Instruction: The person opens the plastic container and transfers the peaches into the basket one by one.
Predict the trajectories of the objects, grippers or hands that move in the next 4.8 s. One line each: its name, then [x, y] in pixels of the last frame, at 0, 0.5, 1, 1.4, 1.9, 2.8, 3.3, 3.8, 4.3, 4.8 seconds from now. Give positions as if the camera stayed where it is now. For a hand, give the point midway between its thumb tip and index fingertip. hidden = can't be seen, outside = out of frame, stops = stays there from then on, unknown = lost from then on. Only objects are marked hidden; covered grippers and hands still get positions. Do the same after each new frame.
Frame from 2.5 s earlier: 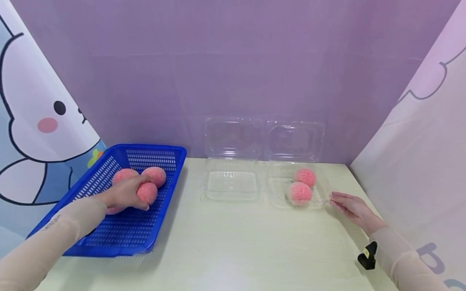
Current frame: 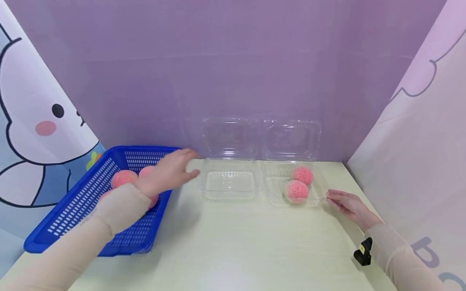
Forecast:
pink peach: [296, 192] [296, 192] [299, 192] [299, 192] [297, 190] [293, 185] [281, 177] [254, 183] [207, 184] [151, 183]
left hand: [199, 165] [263, 183] [302, 189] [305, 189] [303, 189] [296, 187] [284, 181] [257, 186] [211, 185] [158, 184]

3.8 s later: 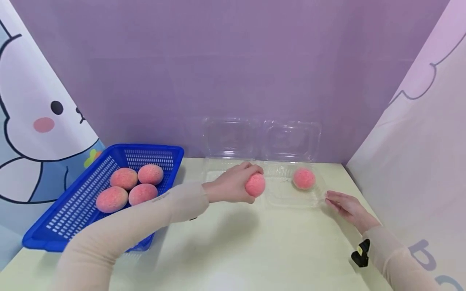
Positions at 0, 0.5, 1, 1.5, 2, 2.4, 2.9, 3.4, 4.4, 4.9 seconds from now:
pink peach: [253, 184] [206, 185] [150, 183] [118, 200] [108, 211] [100, 214] [99, 221] [99, 221] [98, 222] [94, 224]
left hand: [257, 187] [210, 186] [157, 184] [124, 197] [114, 210] [108, 212] [105, 219] [104, 217] [104, 214] [125, 202]

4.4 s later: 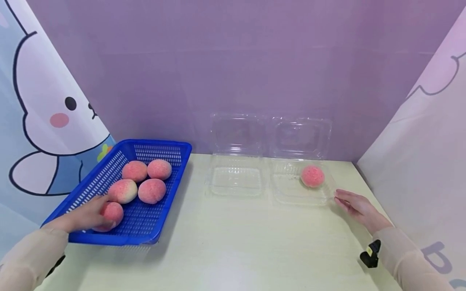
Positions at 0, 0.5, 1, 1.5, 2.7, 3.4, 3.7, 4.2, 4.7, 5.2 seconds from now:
pink peach: [312, 176] [312, 176] [312, 176] [312, 176] [314, 177] [315, 183] [316, 184] [312, 182] [305, 176] [290, 174]
left hand: [114, 208] [134, 196] [199, 200] [260, 208] [320, 179] [320, 184] [320, 185] [316, 184] [308, 180] [293, 177]

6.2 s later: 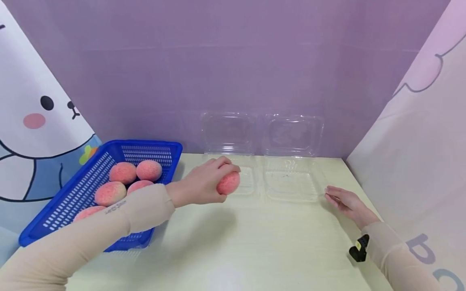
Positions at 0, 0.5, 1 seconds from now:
pink peach: [227, 182] [184, 180] hidden
left hand: [232, 185] [190, 182] unknown

